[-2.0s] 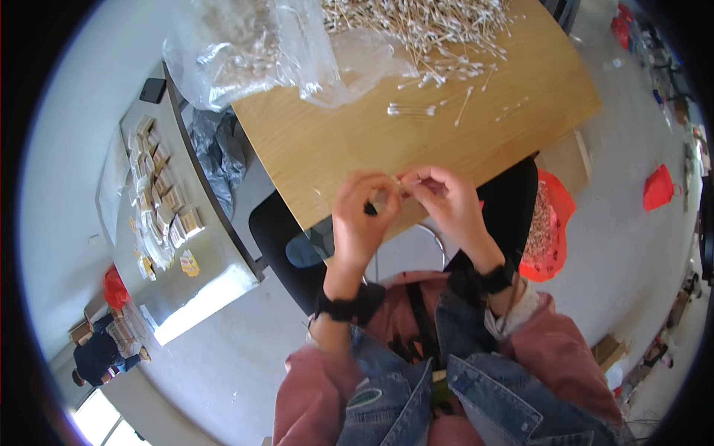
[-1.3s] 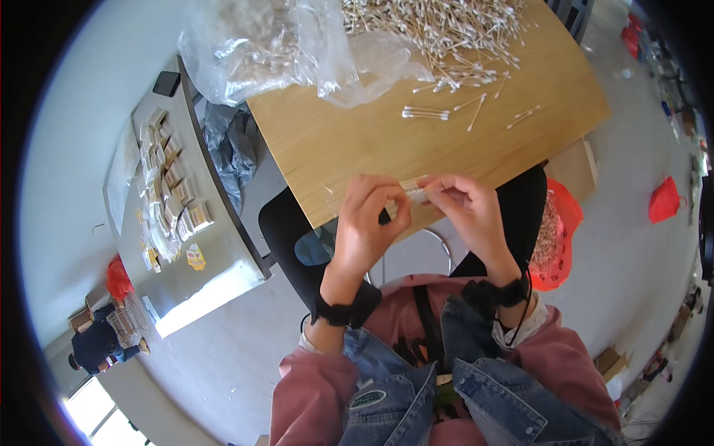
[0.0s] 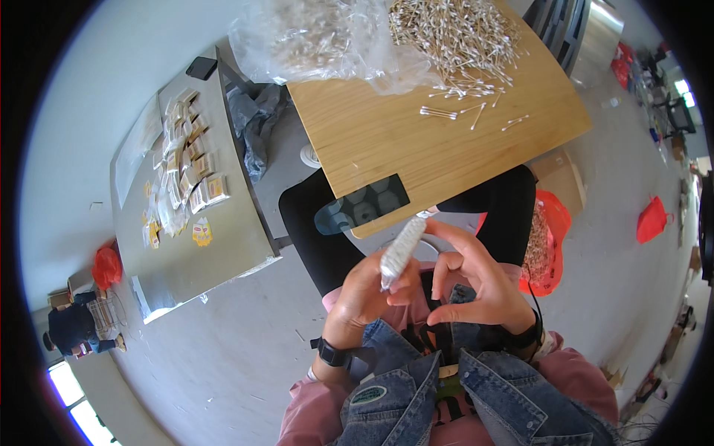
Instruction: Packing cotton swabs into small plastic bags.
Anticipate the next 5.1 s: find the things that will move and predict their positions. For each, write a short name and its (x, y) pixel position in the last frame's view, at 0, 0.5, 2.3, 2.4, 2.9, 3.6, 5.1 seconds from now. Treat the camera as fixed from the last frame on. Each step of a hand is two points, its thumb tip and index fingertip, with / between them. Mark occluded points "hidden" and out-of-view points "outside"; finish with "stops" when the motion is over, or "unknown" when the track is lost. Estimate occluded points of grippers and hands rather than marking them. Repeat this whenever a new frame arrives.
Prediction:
small clear bag of cotton swabs: (403, 252) (423, 322) (403, 234) (419, 250) (422, 283) stops
left hand: (377, 262)/(411, 254) (408, 286)/(430, 280) (395, 253)/(396, 240) (411, 262)/(403, 244) (417, 272)/(412, 264) (415, 278)/(406, 268) (415, 277)/(406, 264)
right hand: (432, 326)/(426, 226) (427, 336)/(408, 325) (420, 282)/(418, 214) (417, 269)/(417, 226) (414, 296)/(410, 254) stops

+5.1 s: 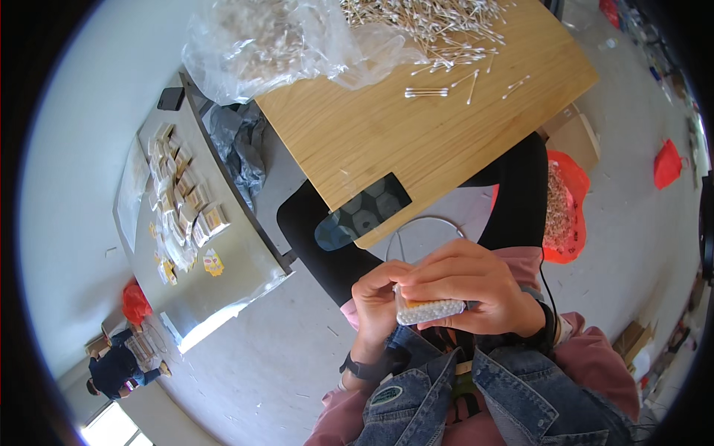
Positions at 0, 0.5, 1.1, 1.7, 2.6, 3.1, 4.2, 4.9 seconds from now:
small clear bag of cotton swabs: (430, 308) (429, 292) (428, 295) (422, 221) (418, 182) (421, 185) (425, 183) (425, 179)
left hand: (423, 291)/(412, 278) (424, 286)/(423, 271) (428, 285)/(425, 267) (390, 236)/(386, 228) (417, 202)/(404, 180) (419, 200)/(412, 178) (421, 190)/(422, 176) (418, 188)/(419, 169)
right hand: (425, 323)/(409, 291) (421, 312)/(414, 274) (421, 310)/(415, 277) (432, 235)/(436, 210) (437, 187)/(439, 180) (436, 187)/(424, 168) (431, 184)/(430, 174) (434, 175)/(430, 169)

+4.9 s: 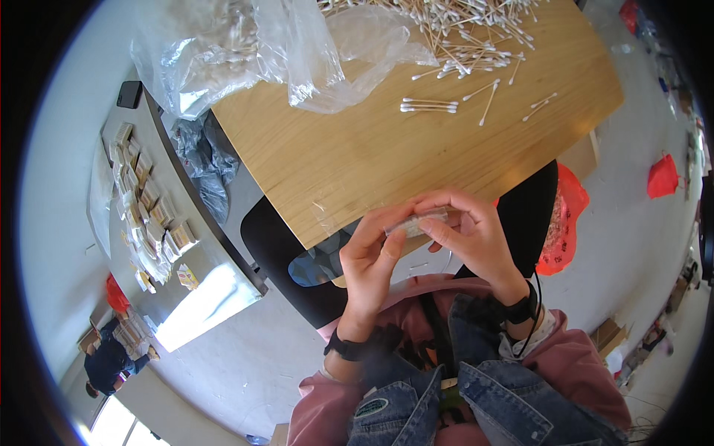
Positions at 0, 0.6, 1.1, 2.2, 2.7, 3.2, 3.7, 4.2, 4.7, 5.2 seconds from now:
small clear bag of cotton swabs: (415, 225) (416, 224) (431, 196) (429, 219) (429, 220) (420, 233) (417, 231) (421, 229) stops
left hand: (405, 235)/(408, 209) (407, 241)/(405, 231) (420, 203)/(422, 195) (415, 229)/(412, 221) (412, 228)/(410, 217) (409, 251)/(403, 228) (415, 239)/(406, 222) (409, 234)/(408, 222) (412, 235)/(407, 222) (414, 268)/(412, 265)
right hand: (426, 224)/(422, 212) (434, 231)/(429, 224) (445, 195)/(436, 193) (447, 216)/(440, 214) (446, 221)/(438, 216) (446, 241)/(440, 226) (435, 239)/(435, 217) (437, 232)/(436, 214) (445, 230)/(435, 211) (451, 257)/(452, 255)

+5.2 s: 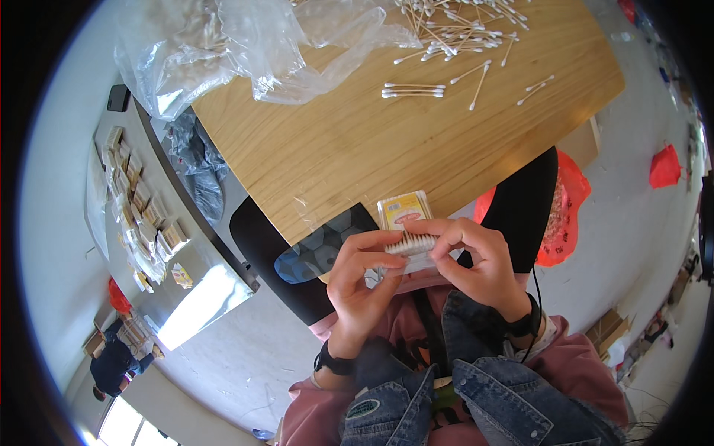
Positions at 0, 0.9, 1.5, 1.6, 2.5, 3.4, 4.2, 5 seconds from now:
left hand: (399, 263)/(396, 261) (395, 253)/(405, 229) (403, 245)/(395, 224) (400, 245)/(393, 221) (386, 236)/(388, 221) (382, 247)/(377, 234) (386, 245)/(378, 237) (400, 243)/(389, 220)
right hand: (438, 252)/(438, 250) (426, 244)/(423, 210) (426, 236)/(417, 208) (425, 234)/(412, 212) (423, 224)/(413, 213) (424, 225)/(417, 212) (427, 223)/(418, 211) (423, 234)/(414, 219)

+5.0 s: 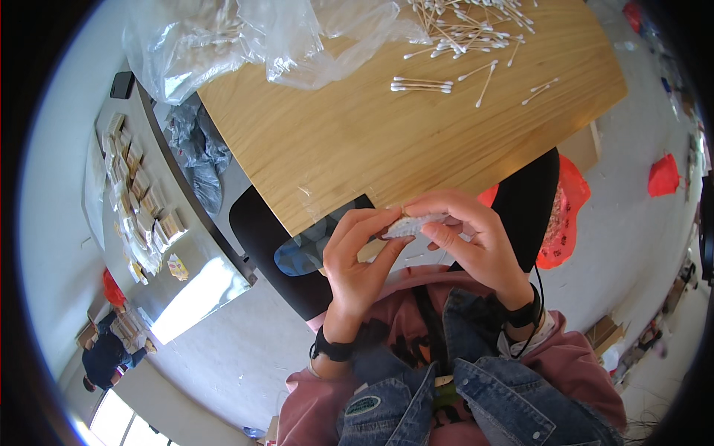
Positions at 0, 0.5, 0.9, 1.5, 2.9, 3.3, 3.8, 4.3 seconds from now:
small clear bag of cotton swabs: (409, 224) (415, 226) (416, 231) (420, 227) (414, 226) (414, 222) (419, 205) (418, 201)
left hand: (403, 236)/(394, 212) (405, 245)/(398, 226) (404, 249)/(401, 230) (397, 238)/(400, 218) (418, 234)/(410, 213) (416, 237)/(404, 215) (407, 211)/(407, 200) (407, 211)/(404, 198)
right hand: (429, 226)/(420, 211) (431, 246)/(423, 224) (432, 254)/(419, 234) (427, 234)/(415, 210) (428, 229)/(414, 204) (431, 226)/(420, 200) (431, 198)/(421, 192) (437, 197)/(427, 191)

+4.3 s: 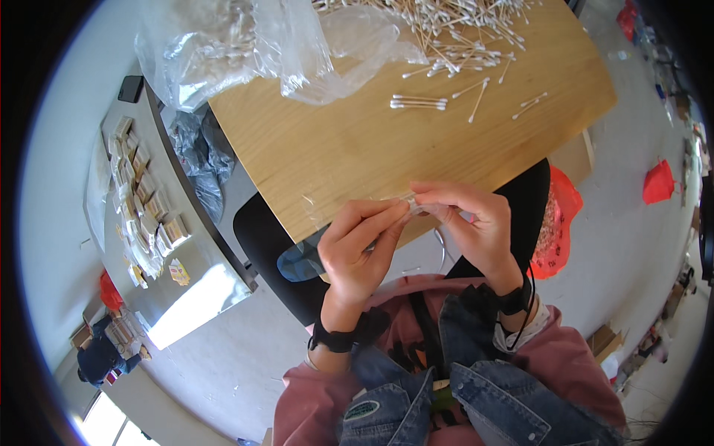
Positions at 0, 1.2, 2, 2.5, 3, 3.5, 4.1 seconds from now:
small clear bag of cotton swabs: (414, 207) (403, 233) (416, 318) (407, 389) (409, 392) (389, 361) (408, 369)
left hand: (403, 217)/(401, 204) (392, 243)/(392, 225) (405, 324)/(404, 302) (411, 394)/(401, 387) (410, 395)/(404, 390) (376, 355)/(369, 321) (397, 343)/(421, 320)
right hand: (431, 204)/(422, 198) (426, 232)/(419, 223) (447, 328)/(430, 308) (423, 381)/(410, 382) (425, 382)/(412, 383) (414, 413)/(407, 369) (417, 379)/(400, 373)

